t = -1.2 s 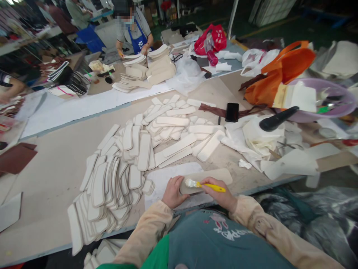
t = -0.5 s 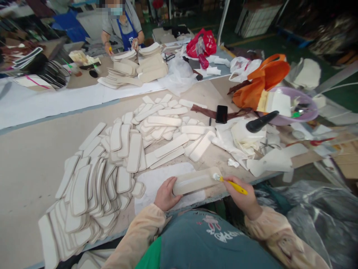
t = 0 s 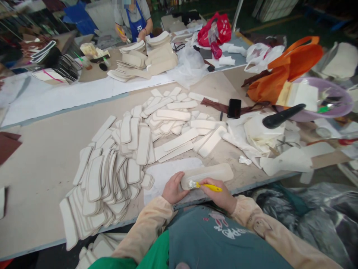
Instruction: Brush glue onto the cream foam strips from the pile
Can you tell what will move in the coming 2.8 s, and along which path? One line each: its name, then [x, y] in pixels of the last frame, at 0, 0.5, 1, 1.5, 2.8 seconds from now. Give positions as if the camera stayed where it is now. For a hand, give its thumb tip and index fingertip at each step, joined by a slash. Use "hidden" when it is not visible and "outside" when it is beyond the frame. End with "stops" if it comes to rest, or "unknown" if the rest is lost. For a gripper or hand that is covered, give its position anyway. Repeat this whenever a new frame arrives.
yellow-handled glue brush: [206, 186] [230, 183] [228, 176] [223, 184] [213, 186]
right hand: [203, 187]/[200, 187] [224, 183]/[222, 180] [223, 174]/[220, 174] [221, 182]/[218, 180] [209, 187]/[205, 185]

